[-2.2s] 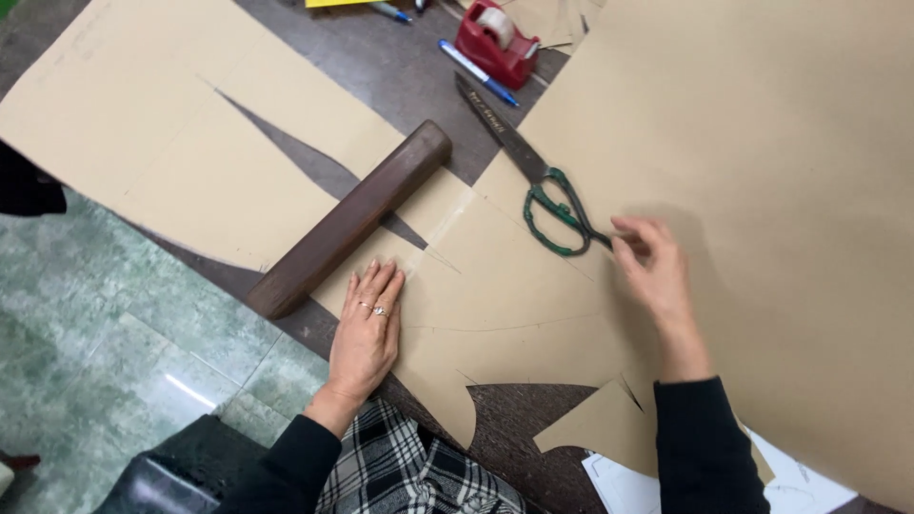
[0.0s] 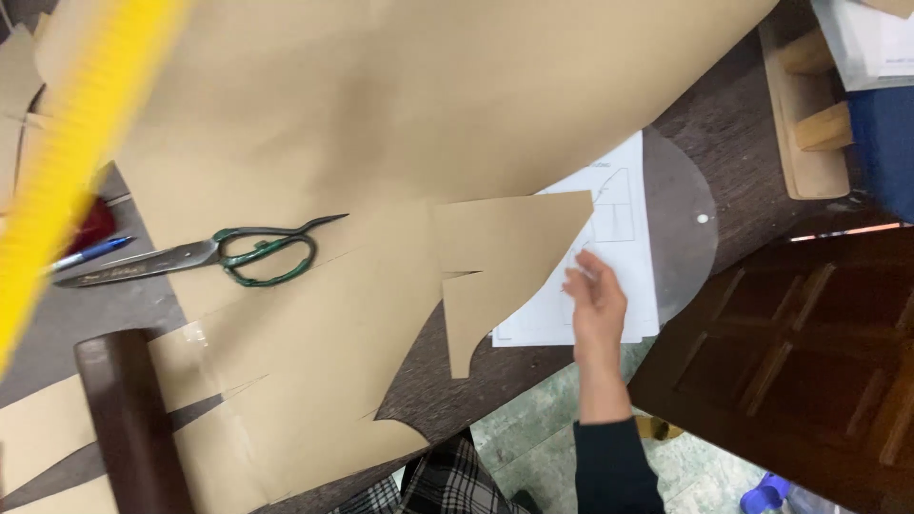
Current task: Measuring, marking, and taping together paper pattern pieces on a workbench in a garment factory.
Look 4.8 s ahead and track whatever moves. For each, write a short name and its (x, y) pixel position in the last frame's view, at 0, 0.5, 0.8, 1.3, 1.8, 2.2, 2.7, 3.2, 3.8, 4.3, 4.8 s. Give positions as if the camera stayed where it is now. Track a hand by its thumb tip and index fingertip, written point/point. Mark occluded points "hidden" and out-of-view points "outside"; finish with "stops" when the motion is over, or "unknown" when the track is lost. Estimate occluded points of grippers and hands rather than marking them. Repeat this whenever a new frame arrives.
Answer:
yellow ruler: hidden (368, 315) (446, 324) (449, 266) (366, 247) (358, 262) (254, 340) outside outside outside outside
right hand: (572, 275)/(582, 256) (603, 220)/(592, 209) (531, 321)/(529, 283) (498, 313)/(503, 307) (476, 340)/(473, 331) (477, 344)/(472, 337) (433, 374)/(425, 372) (427, 314)/(418, 317) (350, 365)/(355, 370) (387, 331)/(385, 337) (402, 331)/(387, 317)

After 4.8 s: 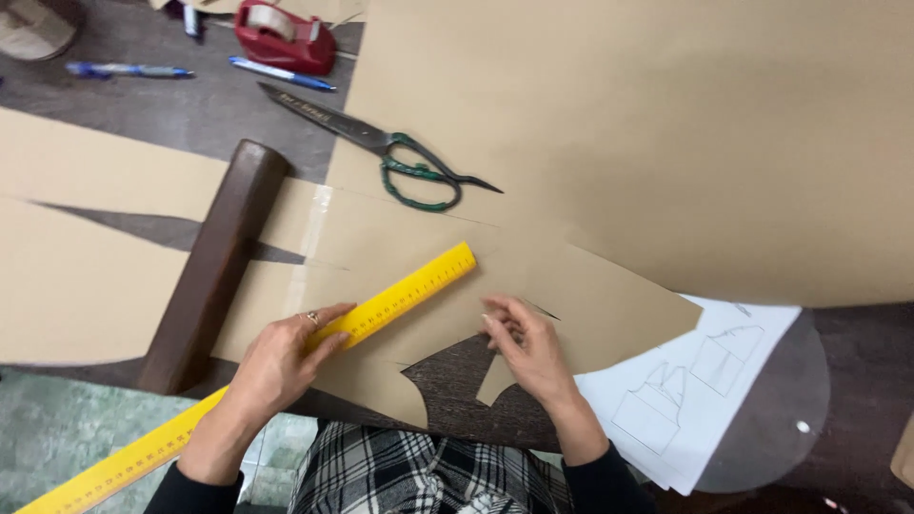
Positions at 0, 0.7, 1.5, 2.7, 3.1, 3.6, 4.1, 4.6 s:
yellow ruler: (250, 385) (413, 362) (313, 318) (84, 359) (7, 329) (73, 295) (240, 355) (282, 356)
blue and white pen: (283, 74) (283, 74) (283, 74) (290, 71) (303, 73) (475, 179) (531, 298) (545, 299)
left hand: (342, 338)/(352, 311) (439, 372)/(444, 337) (279, 349)/(283, 314) (54, 463)/(47, 444) outside (31, 334)/(31, 303) (226, 362)/(235, 335) (267, 367)/(273, 345)
right hand: (487, 322)/(480, 300) (607, 341)/(605, 318) (559, 330)/(548, 314) (311, 92)/(309, 86) (320, 78)/(326, 80) (438, 180)/(439, 181) (511, 287)/(513, 274) (531, 289)/(527, 275)

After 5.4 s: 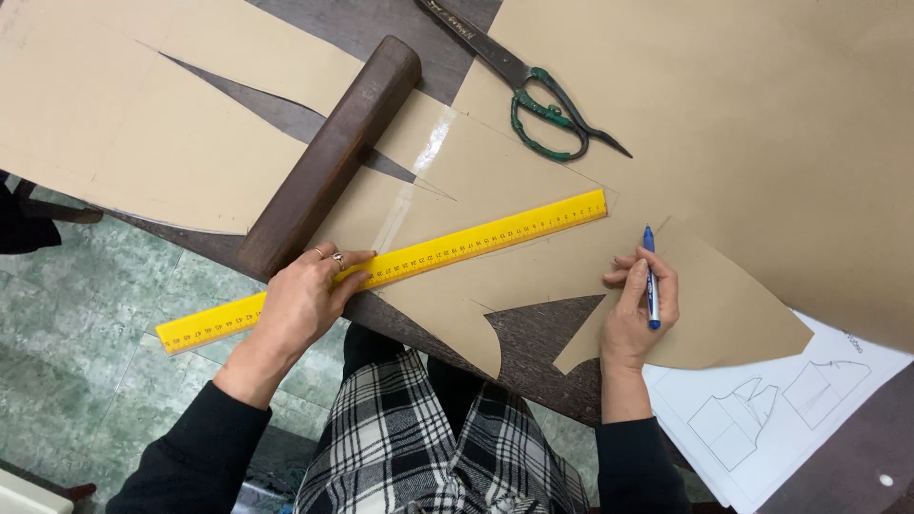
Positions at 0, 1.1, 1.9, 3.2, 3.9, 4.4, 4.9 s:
blue and white pen: (651, 278) (649, 278) (651, 277) (542, 282) (512, 281) stops
right hand: (644, 261)/(638, 250) (641, 262)/(636, 251) (642, 261)/(636, 250) (516, 272)/(517, 258) (484, 272)/(485, 265) stops

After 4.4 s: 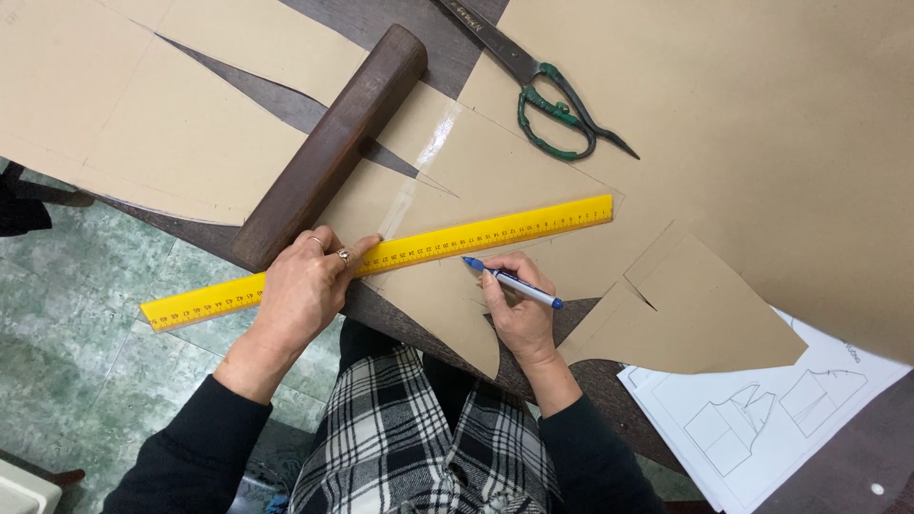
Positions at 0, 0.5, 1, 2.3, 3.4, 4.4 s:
yellow ruler: (381, 258) (383, 258) (384, 260) (369, 252) (368, 221) (372, 329)
blue and white pen: (513, 283) (515, 282) (515, 280) (526, 275) (556, 251) (481, 141)
left hand: (356, 263)/(377, 241) (356, 263)/(376, 241) (358, 268)/(377, 245) (337, 259)/(364, 238) (322, 280)/(326, 240) (382, 359)/(362, 321)
right hand: (485, 272)/(486, 266) (487, 272)/(487, 266) (488, 272)/(487, 266) (512, 260)/(500, 255) (547, 234)/(537, 214) (463, 153)/(456, 146)

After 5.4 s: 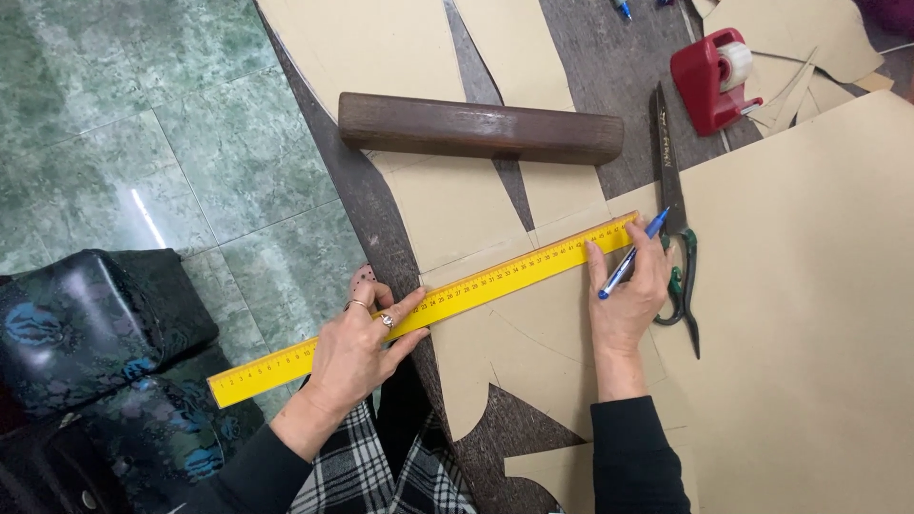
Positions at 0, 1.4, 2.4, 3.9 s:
blue and white pen: (633, 254) (632, 253) (631, 253) (593, 254)
left hand: (423, 332)/(426, 291) (421, 328)/(425, 307) (420, 327)/(424, 309) (533, 329)/(535, 300)
right hand: (589, 243)/(626, 225) (587, 241)/(621, 228) (587, 241)/(622, 229) (559, 245)/(546, 226)

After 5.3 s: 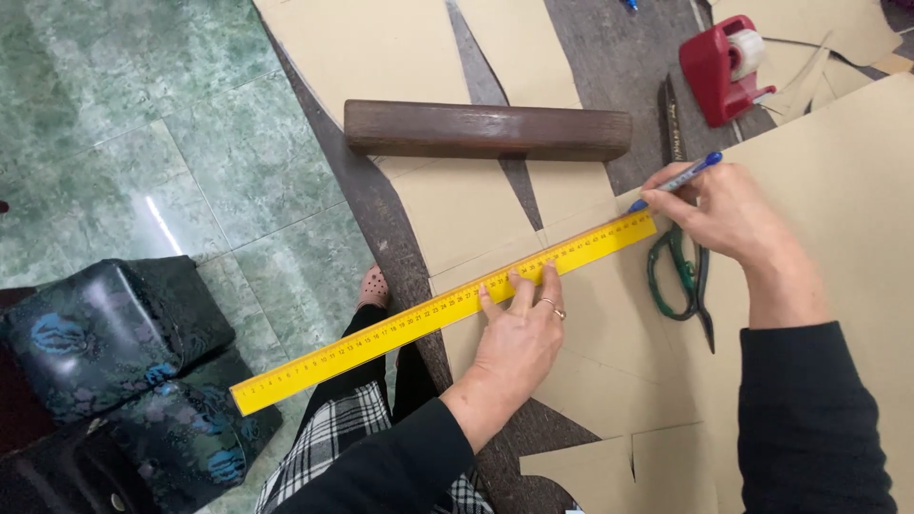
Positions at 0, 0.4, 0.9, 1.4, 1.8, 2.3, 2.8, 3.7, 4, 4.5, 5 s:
yellow ruler: (448, 310) (445, 312) (451, 358) (547, 398) (551, 357) (527, 342) (565, 376) (513, 292) (595, 382) (598, 367) (601, 363)
blue and white pen: (674, 183) (711, 260) (645, 394) (564, 417) (562, 370) (571, 396) (593, 438) (555, 370) (618, 448) (618, 411) (612, 406)
left hand: (537, 321)/(552, 282) (456, 332)/(483, 299) (300, 383)/(327, 344) (434, 328)/(476, 312) (446, 277)/(488, 270) (426, 260)/(473, 252) (463, 264)/(515, 233) (462, 246)/(456, 251) (469, 228)/(491, 225) (501, 241)/(523, 243) (504, 236)/(523, 244)
right hand: (646, 195)/(647, 201) (680, 249)/(671, 232) (606, 386)/(619, 356) (525, 413)/(549, 382) (526, 359)/(556, 331) (537, 377)/(570, 357) (553, 417)/(597, 402) (527, 353)/(553, 330) (583, 426)/(614, 402) (584, 394)/(618, 376) (578, 374)/(618, 372)

